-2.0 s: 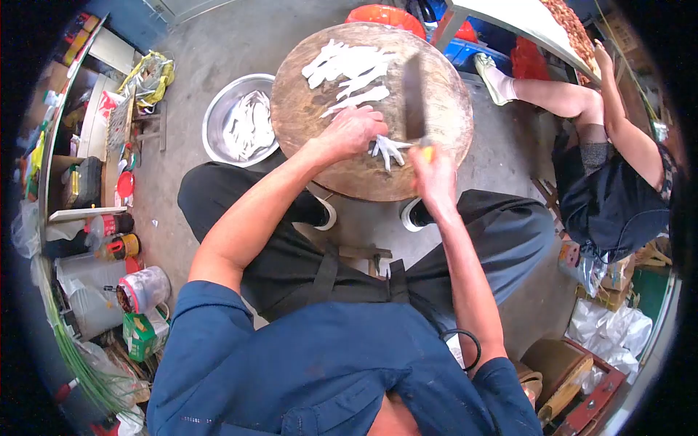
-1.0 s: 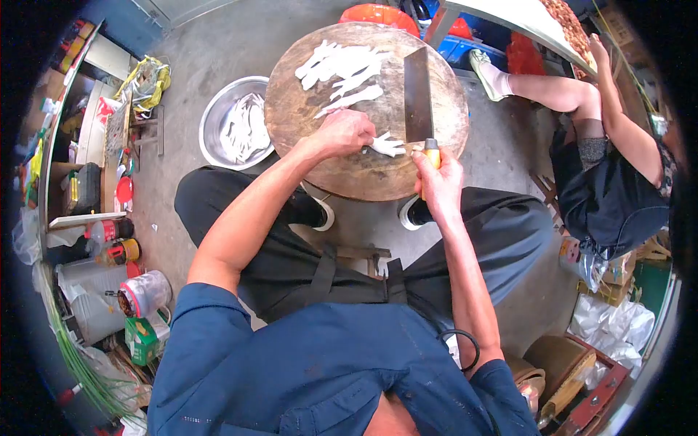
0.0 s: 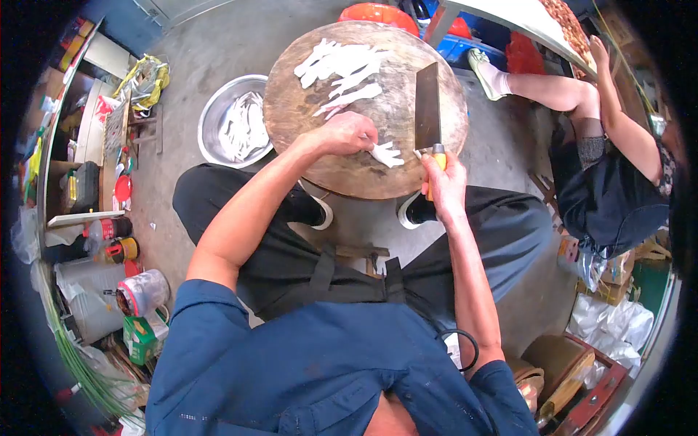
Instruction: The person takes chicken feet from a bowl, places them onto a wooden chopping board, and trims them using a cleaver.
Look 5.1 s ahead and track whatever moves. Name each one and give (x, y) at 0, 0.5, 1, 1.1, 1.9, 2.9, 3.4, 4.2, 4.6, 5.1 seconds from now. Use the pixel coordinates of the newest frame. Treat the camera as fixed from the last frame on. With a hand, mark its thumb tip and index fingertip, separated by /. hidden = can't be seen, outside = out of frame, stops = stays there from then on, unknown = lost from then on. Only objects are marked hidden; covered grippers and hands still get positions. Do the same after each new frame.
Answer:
cleaver with yellow handle: (429, 117) (406, 111) (404, 113) (407, 115) (466, 128) (470, 142) (441, 129) (445, 139) stops
rectangular metal tray: hidden hidden hidden hidden (488, 351) (488, 351) (488, 351) (488, 351) (451, 347) (441, 342)
white chicken foot: (381, 153) (382, 143) (382, 143) (382, 144) (380, 157) (369, 142) stops
left hand: (369, 149)/(371, 142) (378, 137)/(374, 115) (377, 138)/(370, 118) (376, 139)/(371, 119) (384, 138)/(391, 132) (410, 152)/(414, 148) (368, 23)/outside (381, 85)/(394, 76) (331, 67)/(339, 58) (312, 74)/(316, 70)
right hand: (425, 157)/(428, 156) (404, 156)/(408, 157) (404, 153)/(406, 161) (409, 156)/(413, 161) (454, 162)/(453, 168) (456, 168)/(453, 177) (440, 163)/(435, 170) (487, 327)/(485, 322) (409, 346)/(409, 346) (394, 362)/(399, 362)

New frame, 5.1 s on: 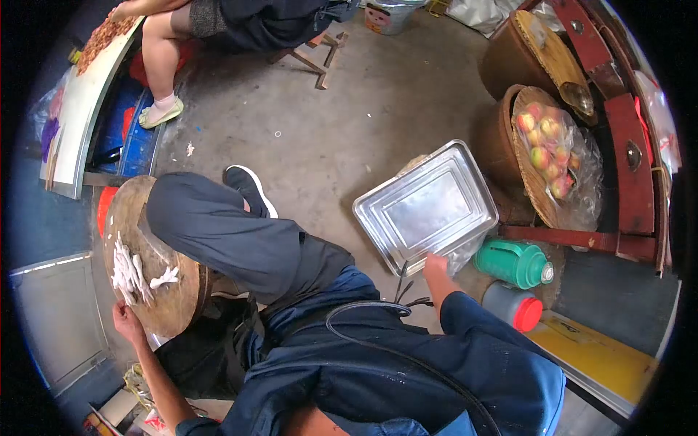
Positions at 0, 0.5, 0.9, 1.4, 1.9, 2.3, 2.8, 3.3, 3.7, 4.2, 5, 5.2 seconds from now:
cleaver with yellow handle: (149, 231) (149, 231) (149, 231) (149, 231) (149, 231) (149, 231) (149, 231) (149, 231) (156, 243) (162, 236) (161, 218) (162, 213)
rectangular metal tray: (425, 208) (420, 200) (440, 140) (561, 137) (580, 154) (589, 163) hidden hidden hidden hidden hidden hidden
white chicken foot: (165, 279) (165, 279) (165, 279) (165, 279) (165, 279) (165, 279) (165, 279) (165, 279) (165, 279) (165, 279) (165, 279) (144, 264)
left hand: (123, 306)/(122, 301) (126, 303)/(125, 298) (135, 301)/(135, 298) (138, 302)/(140, 302) (143, 308)/(144, 305) (143, 305)/(143, 302) (138, 305)/(137, 304) (124, 324)/(122, 319) (132, 299)/(131, 295) (139, 277)/(131, 267) (116, 266)/(116, 267) (145, 277)/(141, 273)
right hand: (427, 269)/(429, 262) (406, 241)/(409, 243) (443, 210)/(446, 206) (540, 162)/(540, 163) (576, 158)/(569, 159) (572, 153)/(567, 150) (371, 102)/(369, 96) (122, 245)/(117, 234) (180, 264)/(177, 245) (180, 253)/(181, 237) (170, 245)/(171, 233) (173, 242)/(173, 231)

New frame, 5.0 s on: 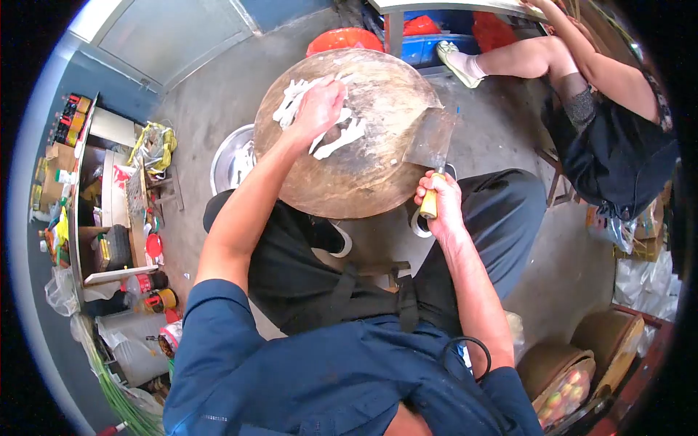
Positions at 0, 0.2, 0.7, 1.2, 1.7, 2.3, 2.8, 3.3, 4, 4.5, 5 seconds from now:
cleaver with yellow handle: (432, 147) (437, 147) (427, 150) (422, 151) (405, 157) (397, 139) (377, 118) (371, 133) (369, 115) (377, 129) (367, 131)
white chicken foot: (342, 138) (355, 133) (355, 74) (348, 80) hidden hidden hidden hidden hidden hidden hidden
white chicken foot: (333, 123) (333, 123) (333, 123) (342, 114) (341, 155) (353, 171) (351, 173) (347, 173) (354, 169) stops
left hand: (341, 96)/(340, 96) (346, 141)/(344, 133) (348, 89)/(342, 86) (343, 122)/(344, 113) (322, 158)/(318, 152) (336, 175)/(331, 174) (334, 177)/(332, 176) (331, 177)/(331, 174) (339, 167)/(340, 164) stops
right hand: (425, 180)/(430, 172) (430, 182)/(435, 174) (421, 187)/(425, 175) (418, 197)/(422, 182) (404, 199)/(407, 185) (396, 191)/(401, 176) (383, 176)/(385, 156) (383, 181)/(382, 165) (379, 172)/(378, 157) (387, 176)/(384, 164) (377, 182)/(374, 169)

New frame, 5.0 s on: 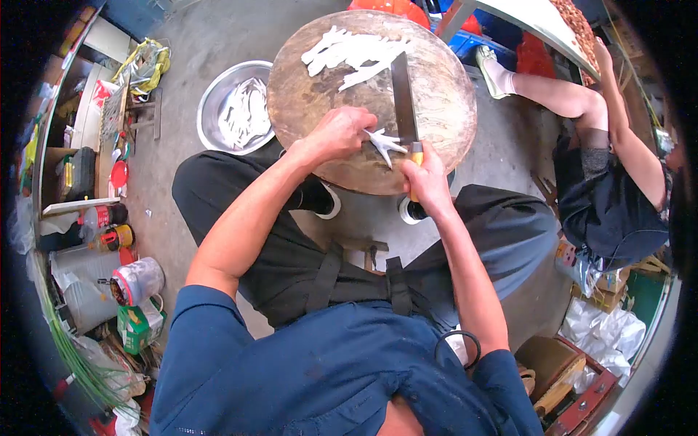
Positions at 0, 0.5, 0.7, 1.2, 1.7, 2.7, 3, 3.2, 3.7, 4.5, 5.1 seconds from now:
cleaver with yellow handle: (406, 107) (429, 100) (418, 91) (428, 69) (427, 106) (411, 106) (439, 84) (408, 106) (427, 100) (404, 145) (415, 147)
white chicken foot: (381, 142) (386, 141) (388, 138) (388, 139) (387, 139) (381, 140) (382, 140) (380, 140) (366, 85) (400, 50) hidden
white chicken foot: (363, 74) (363, 74) (363, 74) (363, 74) (363, 74) (363, 74) (363, 74) (363, 74) (363, 74) (384, 70) (354, 122)
left hand: (364, 135)/(366, 130) (370, 133)/(374, 130) (377, 125)/(377, 122) (376, 126)/(372, 123) (374, 128)/(376, 123) (363, 138)/(364, 132) (363, 139)/(365, 133) (361, 140)/(363, 134) (349, 90)/(350, 90) (373, 76)/(377, 67) (347, 126)/(347, 115)
right hand: (405, 163)/(404, 148) (424, 159)/(424, 142) (412, 153)/(415, 135) (417, 140)/(422, 120) (421, 160)/(423, 145) (406, 161)/(407, 147) (421, 151)/(425, 139) (406, 162)/(409, 149) (424, 158)/(425, 141) (401, 202)/(400, 188) (407, 200)/(409, 182)

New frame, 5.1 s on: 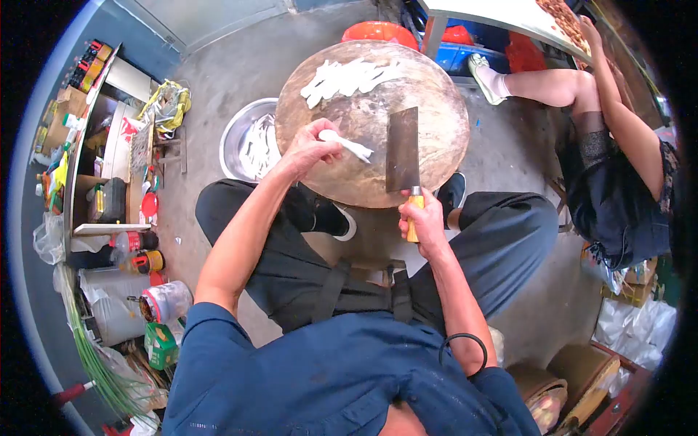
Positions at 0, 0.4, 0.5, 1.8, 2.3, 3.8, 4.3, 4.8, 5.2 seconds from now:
cleaver with yellow handle: (404, 159) (409, 160) (411, 160) (405, 113) (402, 138) (389, 122) (396, 97) (406, 121) (405, 125)
white chicken foot: (347, 144) (349, 171) (351, 172) (361, 176) (362, 174) (375, 167) (376, 167) (376, 169) (372, 150)
left hand: (340, 148)/(340, 138) (333, 172)/(334, 164) (333, 175)/(336, 167) (347, 181)/(340, 181) (346, 178)/(341, 174) (362, 154)/(364, 144) (361, 156)/(360, 148) (363, 156)/(366, 150) (355, 154)/(352, 154)
right hand: (401, 208)/(403, 193) (404, 210)/(408, 195) (404, 210)/(408, 195) (395, 184)/(400, 164) (402, 191)/(405, 174) (390, 178)/(393, 161) (394, 164)/(397, 145) (407, 173)/(409, 159) (404, 181)/(406, 166)

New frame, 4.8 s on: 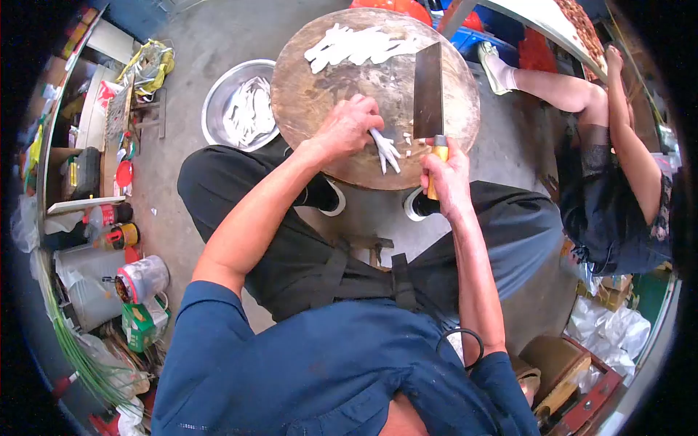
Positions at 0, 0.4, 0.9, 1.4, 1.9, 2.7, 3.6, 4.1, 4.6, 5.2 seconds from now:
cleaver with yellow handle: (429, 102) (426, 107) (402, 100) (400, 102) (432, 93) (390, 131) (400, 133) (404, 134) (400, 129) (395, 128)
white chicken foot: (384, 147) (381, 127) (381, 136) (380, 136) (373, 120) (369, 24) hidden hidden hidden hidden
bunch of chicken feet: hidden hidden hidden hidden hidden hidden (260, 100) (260, 100) (247, 99) (210, 61)
left hand: (372, 133)/(376, 126) (364, 129)/(359, 129) (366, 132)/(361, 129) (366, 131)/(359, 131) (356, 118)/(352, 117) (348, 27)/(355, 24) (259, 131)/(255, 124) (284, 113)/(266, 95) (258, 107)/(258, 102) (217, 69)/(222, 57)
right hand: (424, 158)/(425, 143) (419, 166)/(421, 149) (399, 157)/(402, 143) (397, 156)/(399, 142) (426, 154)/(428, 135) (392, 189)/(391, 174) (396, 186)/(396, 174) (395, 182)/(395, 175) (394, 175)/(391, 168) (392, 174)/(389, 166)

